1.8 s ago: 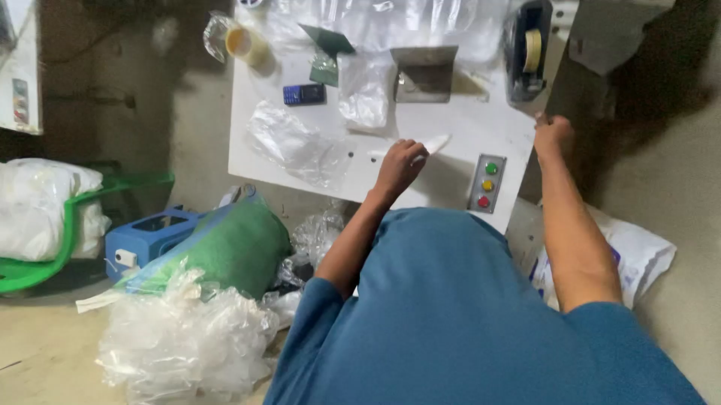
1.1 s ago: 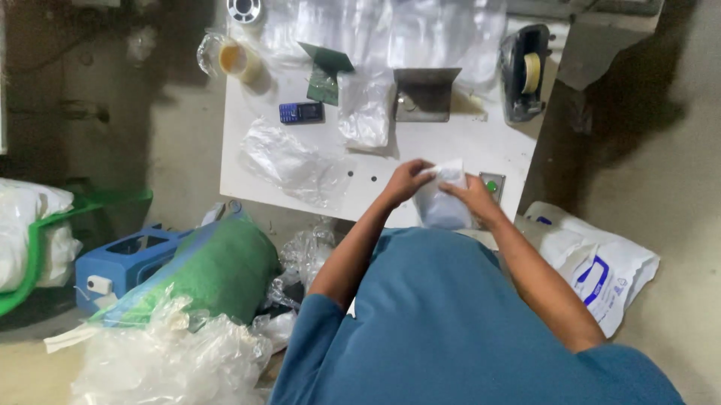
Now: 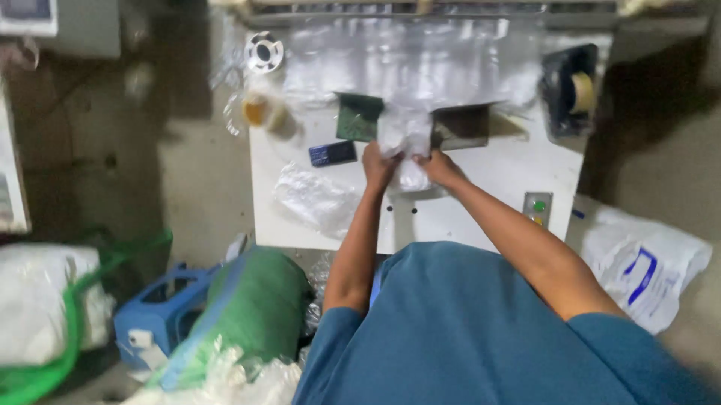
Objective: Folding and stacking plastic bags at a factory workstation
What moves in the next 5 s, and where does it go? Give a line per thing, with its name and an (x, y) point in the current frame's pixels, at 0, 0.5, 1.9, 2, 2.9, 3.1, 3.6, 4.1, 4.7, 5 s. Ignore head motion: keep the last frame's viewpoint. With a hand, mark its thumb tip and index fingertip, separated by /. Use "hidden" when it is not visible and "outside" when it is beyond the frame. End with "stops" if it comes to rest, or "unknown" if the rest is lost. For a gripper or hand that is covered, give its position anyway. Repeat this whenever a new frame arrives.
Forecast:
folded packet of plastic bags: (406, 133) (466, 207) hidden hidden hidden hidden hidden hidden hidden hidden
pile of wrapped bag packets: (412, 171) (459, 240) (631, 276) (631, 276) (631, 276) (631, 276) (631, 276) hidden hidden hidden
stack of clear plastic bags: hidden hidden hidden hidden (344, 54) (344, 54) (344, 54) (344, 54) (324, 81) (497, 187)
stack of clear plastic bags: hidden hidden hidden hidden (489, 58) (489, 58) (489, 58) (489, 58) (620, 60) (656, 80)
left hand: (406, 154)/(384, 144) (469, 225)/(451, 205) (507, 228)/(494, 220) (493, 226)/(480, 218) (461, 227)/(441, 210) (465, 227)/(445, 212) (422, 172)/(417, 174) (298, 80)/(310, 89) (337, 118)/(319, 115) (464, 182)/(463, 181)
right hand: (413, 158)/(424, 157) (461, 225)/(458, 214) (644, 198)/(639, 196) (603, 187)/(593, 184) (493, 211)/(492, 231) (497, 212)/(494, 231) (493, 211)/(491, 229) (531, 85)/(542, 86) (612, 99)/(653, 76) (642, 107)/(669, 72)

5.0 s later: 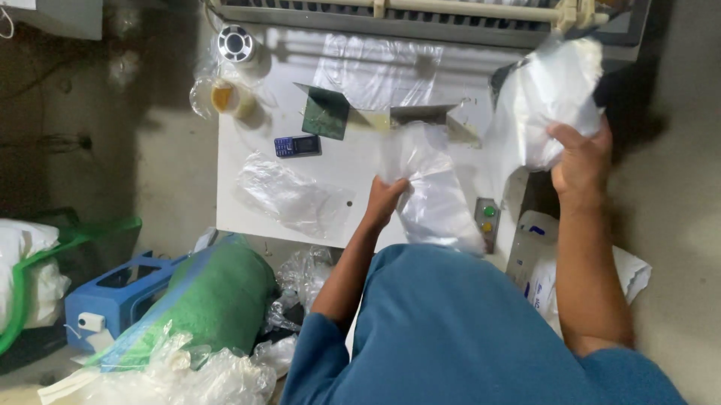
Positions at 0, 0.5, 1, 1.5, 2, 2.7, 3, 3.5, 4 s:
stack of clear plastic bags: (430, 191) (405, 220) stops
stack of clear plastic bags: (549, 104) (465, 259) (455, 252) (430, 195) (466, 202) (485, 190) (480, 191) (426, 204) (422, 206)
clear plastic wrapper bag: hidden hidden hidden hidden hidden (291, 189) (286, 187) (332, 211) (402, 192)
left hand: (407, 186)/(407, 185) (432, 255)/(433, 220) (437, 255)/(426, 244) (431, 196)/(429, 193) outside (333, 211)/(327, 214) (327, 201)/(323, 207) (361, 199)/(357, 203) (405, 187)/(408, 194)
right hand: (549, 128)/(572, 100) (486, 282)/(487, 272) (500, 232)/(454, 230) (434, 225)/(433, 211) (455, 218)/(470, 194) (465, 203)/(486, 186) (464, 203)/(483, 191) (430, 228)/(436, 211) (431, 224)/(434, 206)

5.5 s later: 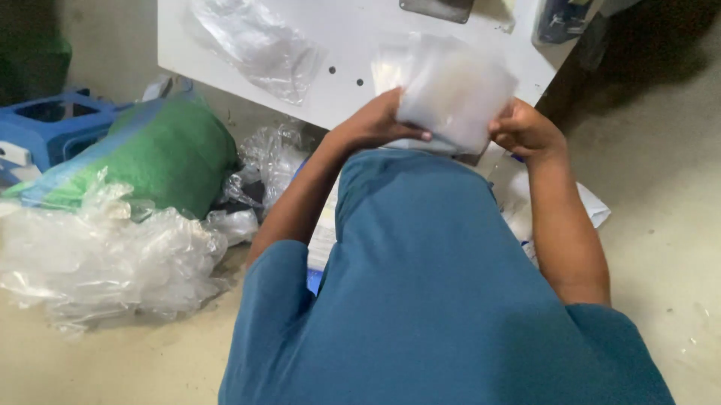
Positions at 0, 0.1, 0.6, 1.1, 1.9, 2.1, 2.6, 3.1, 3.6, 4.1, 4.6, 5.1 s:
stack of clear plastic bags: (456, 96) (458, 131) (461, 131) (458, 81) (439, 99) (439, 106) (438, 106) (420, 121) (439, 91) (443, 91) (444, 90) (457, 95)
stack of clear plastic bags: (389, 73) (389, 73) (389, 73) (389, 73) (389, 73) (431, 146) (426, 143) (402, 140) (412, 112) (416, 110) (418, 110) (437, 117)
left hand: (431, 139)/(428, 105) (435, 165)/(433, 163) (435, 140)/(431, 115) (448, 85)/(438, 77) (419, 110)/(418, 83) (418, 126)/(428, 96) (410, 127)/(427, 99) (379, 117)/(381, 100) (330, 83)/(297, 53) (305, 60)/(294, 68) (291, 63)/(289, 71) (298, 49)/(292, 56)
right hand: (482, 135)/(475, 103) (477, 158)/(470, 137) (488, 118)/(471, 157) (458, 111)/(480, 81) (437, 114)/(442, 104) (454, 113)/(469, 80) (429, 98)/(461, 99) (426, 135)/(442, 121) (442, 111)/(468, 96) (445, 112)/(475, 104) (444, 113)/(471, 106) (456, 114)/(482, 107)

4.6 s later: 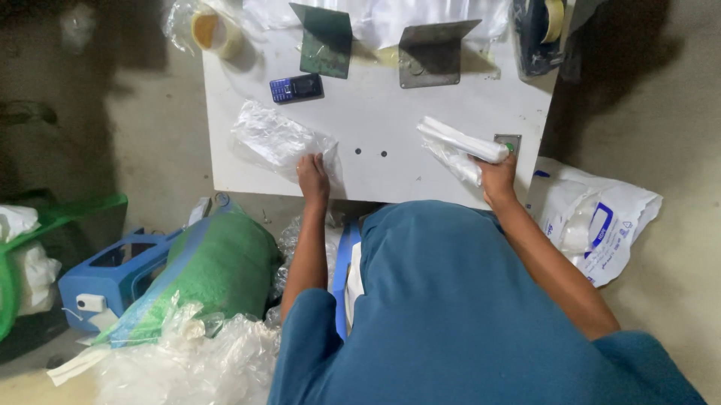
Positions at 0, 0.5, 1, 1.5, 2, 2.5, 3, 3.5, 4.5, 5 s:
stack of clear plastic bags: (464, 138) (472, 138) (516, 116) (497, 153) (452, 154) (494, 158) (484, 169) (477, 142) (437, 150) (445, 175)
stack of clear plastic bags: (451, 161) (463, 161) (504, 139) (520, 173) (464, 174) hidden hidden hidden hidden hidden
clear plastic wrapper bag: (287, 141) (297, 142) (431, 135) (433, 150) (425, 172) (489, 186) (486, 178) (456, 135) hidden hidden
left hand: (320, 154)/(318, 160) (326, 142)/(321, 149) (439, 134)/(440, 135) (383, 178)/(386, 180) (420, 167)/(425, 163) (473, 146)/(467, 148) (471, 137)/(468, 142) (507, 138)/(504, 134) (432, 142)/(442, 118) (441, 160)/(434, 155)
right hand: (464, 156)/(486, 143) (476, 153)/(496, 141) (510, 135)/(535, 121) (518, 158)/(527, 147) (491, 166)/(489, 151) (528, 163)/(534, 158) (506, 170)/(496, 169) (485, 150)/(481, 144) (439, 143)/(452, 111) (450, 159)/(456, 152)

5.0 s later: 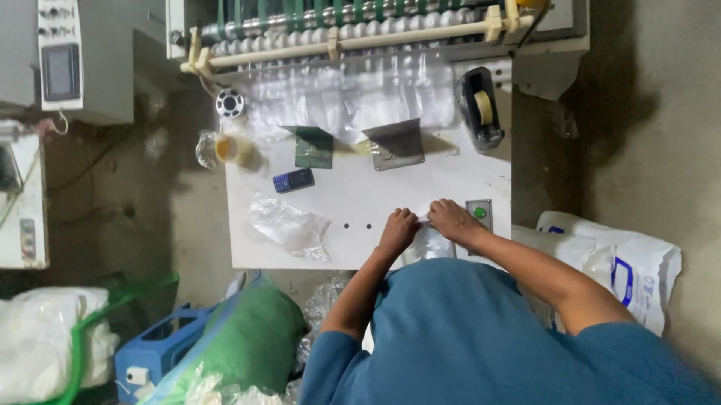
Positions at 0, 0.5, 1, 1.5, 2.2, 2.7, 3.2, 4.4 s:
stack of clear plastic bags: (428, 239) (429, 242) (410, 188) (412, 201) (423, 227) (386, 203) (348, 170) (348, 170)
left hand: (422, 225)/(416, 222) (418, 228)/(410, 219) (402, 202)/(403, 197) (409, 210)/(411, 205) (416, 225)/(405, 207) (350, 198)/(341, 194) (297, 224)/(290, 229) (257, 128)/(276, 137)
right hand: (425, 224)/(431, 218) (434, 221)/(438, 209) (487, 125)/(495, 131) (484, 156)/(488, 166) (425, 226)/(445, 221) (395, 200)/(403, 197) (393, 205)/(402, 219) (461, 99)/(463, 108)

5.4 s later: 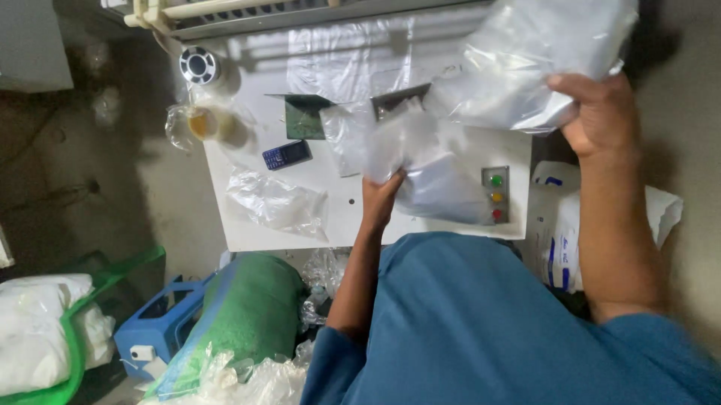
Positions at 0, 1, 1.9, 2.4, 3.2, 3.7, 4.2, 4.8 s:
stack of clear plastic bags: (541, 62) (467, 238) (437, 198) (426, 210) (446, 216) (422, 224) (424, 209) (438, 186)
clear plastic wrapper bag: hidden hidden hidden (286, 192) (289, 186) (341, 216) (408, 195) (416, 173)
left hand: (405, 171)/(398, 156) (449, 258)/(428, 237) (448, 268)/(433, 229) (330, 194)/(313, 199) (321, 201)/(317, 203) (377, 179)/(377, 184) (403, 172)/(405, 176) (465, 198)/(463, 197)
right hand: (549, 84)/(567, 45) (479, 193)/(455, 207) (440, 200)/(440, 180) (447, 193)/(456, 171) (449, 196)/(456, 184) (420, 217)/(422, 194) (424, 207)/(428, 194) (430, 201)/(420, 188)

